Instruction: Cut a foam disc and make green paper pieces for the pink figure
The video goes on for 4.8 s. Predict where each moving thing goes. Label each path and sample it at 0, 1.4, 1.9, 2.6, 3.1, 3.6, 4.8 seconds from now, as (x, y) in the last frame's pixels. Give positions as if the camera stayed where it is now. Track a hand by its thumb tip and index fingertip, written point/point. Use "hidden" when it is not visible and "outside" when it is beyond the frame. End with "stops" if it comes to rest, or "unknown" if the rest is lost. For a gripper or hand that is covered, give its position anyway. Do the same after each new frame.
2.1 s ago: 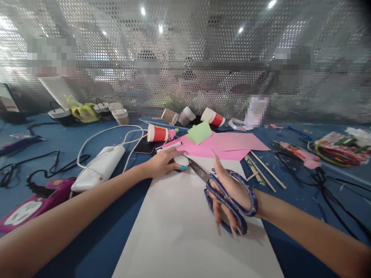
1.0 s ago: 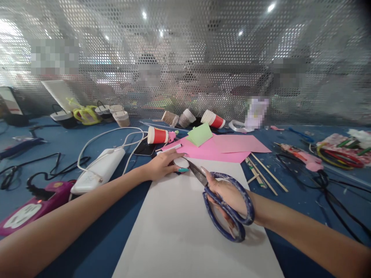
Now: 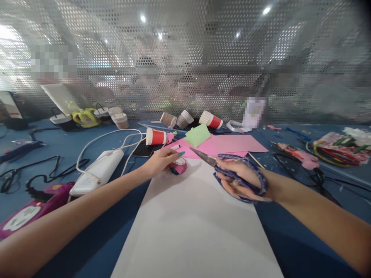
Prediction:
blue-handled scissors: (228, 170) (236, 171) (249, 142) (269, 98) (247, 102) (259, 88) hidden
large white foam sheet: (194, 222) (192, 244) (200, 183) (217, 45) (218, 58) (208, 48) (184, 100)
small white foam disc: (179, 160) (164, 144) (153, 137) (173, 162) (177, 165) (178, 166) (173, 149)
left hand: (180, 156)/(180, 156) (167, 151)/(163, 141) (153, 141)/(148, 135) (168, 168)/(169, 157) (171, 170)/(176, 161) (172, 170)/(175, 161) (173, 155)/(171, 140)
right hand: (215, 157)/(226, 181) (223, 186)/(234, 176) unknown

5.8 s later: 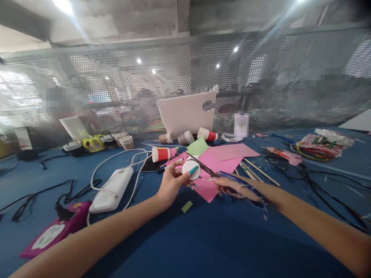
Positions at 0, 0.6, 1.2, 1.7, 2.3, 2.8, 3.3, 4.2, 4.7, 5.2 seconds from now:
blue-handled scissors: (226, 179) (225, 180) (225, 182) (224, 182) (224, 182) (224, 185) (224, 186) hidden hidden (222, 180)
small white foam disc: (191, 170) (191, 166) (191, 169) (191, 169) (191, 170) (189, 173) (187, 173) (181, 179) (185, 159) (192, 161)
left hand: (196, 173)/(185, 165) (196, 169)/(187, 162) (195, 170)/(191, 177) (195, 171)/(190, 178) (194, 172)/(191, 181) (192, 174)/(187, 181) (190, 175)/(186, 182) (182, 182)/(179, 189) (185, 158)/(187, 166) (194, 162)/(193, 169)
right hand: (210, 179)/(221, 195) (209, 177)/(226, 190) (205, 179)/(215, 190) (204, 179)/(218, 192) (205, 178)/(216, 193) (203, 183)/(219, 193) (203, 183)/(222, 196) unknown

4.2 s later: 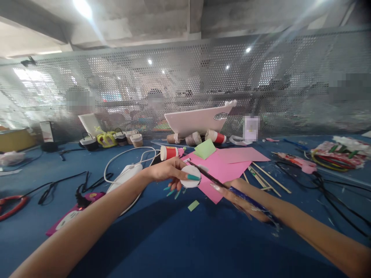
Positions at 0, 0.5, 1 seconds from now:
small white foam disc: (190, 177) (194, 158) (202, 160)
left hand: (191, 179)/(188, 186) (195, 157)/(196, 165) (204, 162)/(202, 168)

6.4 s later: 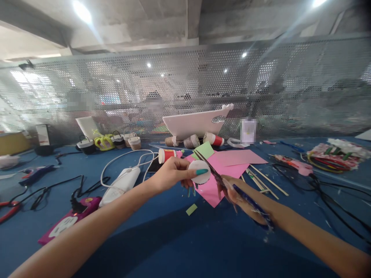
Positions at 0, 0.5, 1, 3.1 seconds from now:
small white foam disc: (199, 172) (195, 154) (200, 164) (202, 165)
left hand: (202, 173)/(196, 180) (195, 158)/(194, 165) (200, 165)/(195, 160) (204, 169)/(191, 171)

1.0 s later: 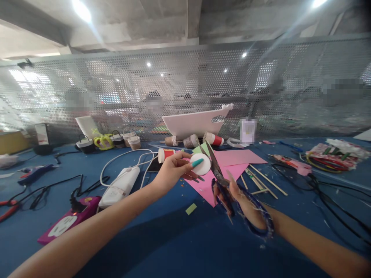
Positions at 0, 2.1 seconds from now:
left hand: (200, 165)/(195, 159) (203, 169)/(191, 171)

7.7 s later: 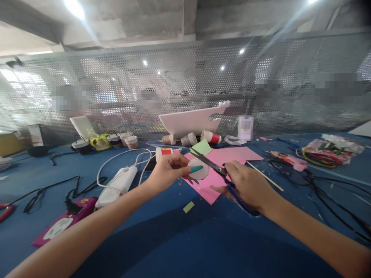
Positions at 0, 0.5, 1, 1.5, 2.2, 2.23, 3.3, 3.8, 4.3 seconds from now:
blue-handled scissors: (226, 176) (232, 175) (226, 182) (223, 182) (218, 177) stops
small white foam disc: (198, 169) (194, 160) (191, 161) (190, 161) (196, 174) (196, 174) (196, 175) stops
left hand: (198, 169)/(190, 168) (193, 161)/(192, 149) (192, 161)/(189, 150) (189, 161)/(184, 155) (199, 181)/(195, 175) (200, 181)/(195, 176) (199, 182)/(198, 176) stops
right hand: (215, 183)/(225, 177) (219, 169)/(227, 180) (212, 177)/(221, 186) (212, 181)/(219, 178) (210, 185)/(221, 174) (210, 185)/(220, 174) (211, 185)/(218, 176) stops

